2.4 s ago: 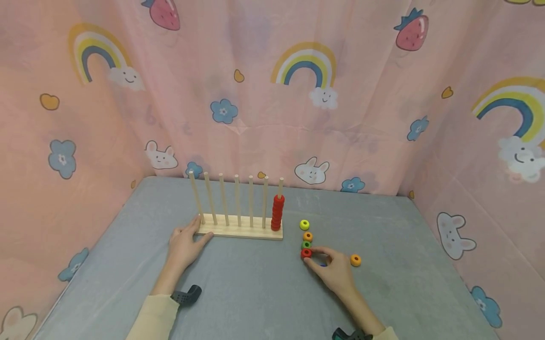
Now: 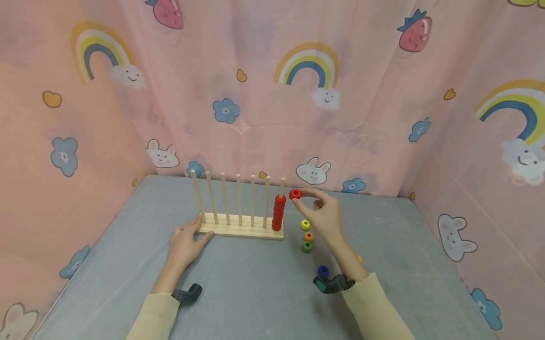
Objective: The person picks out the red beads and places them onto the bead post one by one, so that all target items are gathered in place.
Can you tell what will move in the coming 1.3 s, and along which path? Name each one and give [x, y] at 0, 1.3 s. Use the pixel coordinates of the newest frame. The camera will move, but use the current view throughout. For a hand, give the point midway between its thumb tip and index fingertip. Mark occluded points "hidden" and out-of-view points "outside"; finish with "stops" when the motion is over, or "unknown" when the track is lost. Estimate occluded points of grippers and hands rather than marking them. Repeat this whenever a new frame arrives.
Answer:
red wooden bead: [295, 195] [284, 180]
right hand: [303, 195] [291, 180]

